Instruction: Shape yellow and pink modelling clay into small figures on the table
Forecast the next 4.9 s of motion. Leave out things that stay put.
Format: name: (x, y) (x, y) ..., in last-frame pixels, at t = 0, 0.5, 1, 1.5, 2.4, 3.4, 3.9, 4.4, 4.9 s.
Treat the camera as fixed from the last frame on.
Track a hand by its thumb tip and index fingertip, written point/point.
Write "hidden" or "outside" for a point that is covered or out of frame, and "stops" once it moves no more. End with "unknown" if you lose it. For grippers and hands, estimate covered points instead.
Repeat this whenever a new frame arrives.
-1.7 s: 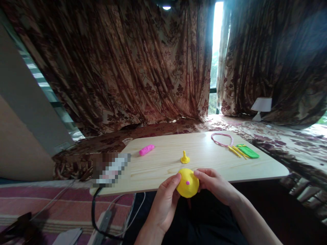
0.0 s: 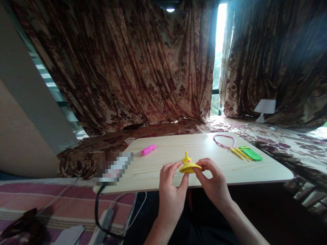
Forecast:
yellow clay cone cap with pink tip: (190, 167) (190, 167) (190, 169) (183, 140) (186, 154) stops
left hand: (185, 174)/(184, 165) (183, 173)/(186, 165) (183, 176)/(186, 166) (178, 144)/(182, 138) (181, 159)/(185, 153) (182, 150)/(181, 147) (184, 155)/(184, 150) (184, 154)/(183, 150) (171, 158)/(169, 156)
right hand: (196, 168)/(196, 168) (197, 169)/(194, 164) (198, 171)/(193, 166) (194, 148)/(191, 142) (189, 150)/(189, 150) (192, 150)/(192, 149) (191, 151)/(190, 151) (195, 153)/(194, 152) (189, 161)/(192, 157)

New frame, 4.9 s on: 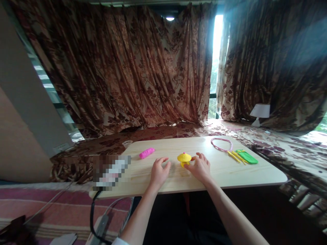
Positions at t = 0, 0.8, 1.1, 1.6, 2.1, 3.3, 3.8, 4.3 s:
yellow clay cone cap with pink tip: (184, 157) (184, 155) (201, 152) (255, 155) (261, 160) (262, 159) (264, 161) (265, 161)
yellow clay stem with round base: (185, 164) (184, 163) (201, 159) (255, 163) (261, 168) stops
left hand: (170, 161)/(168, 159) (169, 161)/(167, 159) (169, 161)/(167, 160) (170, 162)/(169, 160) (170, 162)/(169, 160) (253, 152)/(249, 151) (258, 153)/(254, 152) (258, 155)/(253, 154)
right hand: (187, 164)/(191, 160) (187, 161)/(188, 159) (203, 157)/(204, 155) (257, 161)/(257, 159) (263, 166)/(264, 165) (271, 157)/(269, 158) unknown

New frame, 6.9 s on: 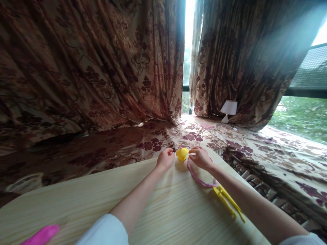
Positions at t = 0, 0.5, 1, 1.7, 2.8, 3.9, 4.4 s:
pink clay roll: (42, 236) (42, 236) (42, 236) outside outside outside outside
right hand: (188, 153)/(188, 150) (187, 152)/(184, 148) (187, 152)/(183, 148) outside outside outside outside

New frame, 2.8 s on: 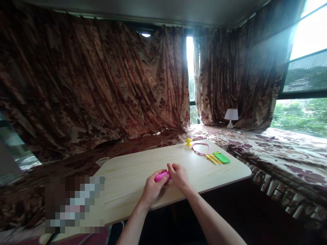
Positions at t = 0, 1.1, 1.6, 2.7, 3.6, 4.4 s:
left hand: (168, 176)/(167, 171) (167, 175)/(167, 171) (162, 172)/(168, 176) (168, 178)/(166, 169) (164, 176)/(162, 169) (157, 173)/(160, 170)
right hand: (168, 165)/(169, 169) (166, 167)/(166, 170) (166, 170)/(164, 173) (168, 168)/(169, 171) (170, 166)/(169, 171) (167, 171)/(166, 167)

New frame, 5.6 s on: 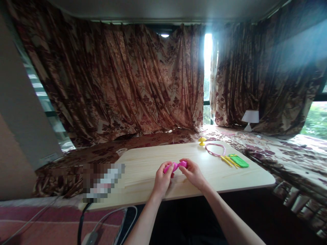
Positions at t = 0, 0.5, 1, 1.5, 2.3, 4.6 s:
pink clay roll: (172, 167) (175, 170) (174, 169) (175, 168) (160, 160) (157, 163)
left hand: (174, 165)/(174, 164) (175, 166)/(177, 168) (179, 170)/(178, 164) (179, 170)/(177, 163) (161, 158)/(160, 156) (168, 159)/(178, 153)
right hand: (181, 165)/(181, 163) (182, 165)/(180, 167) (186, 159)/(185, 164) (190, 158)/(188, 159) (188, 159)/(187, 160) (166, 164)/(166, 152)

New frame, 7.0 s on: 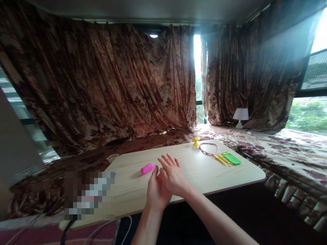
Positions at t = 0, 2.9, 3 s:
right hand: (160, 172)/(157, 161) (156, 197)/(150, 175) (154, 188)/(148, 170)

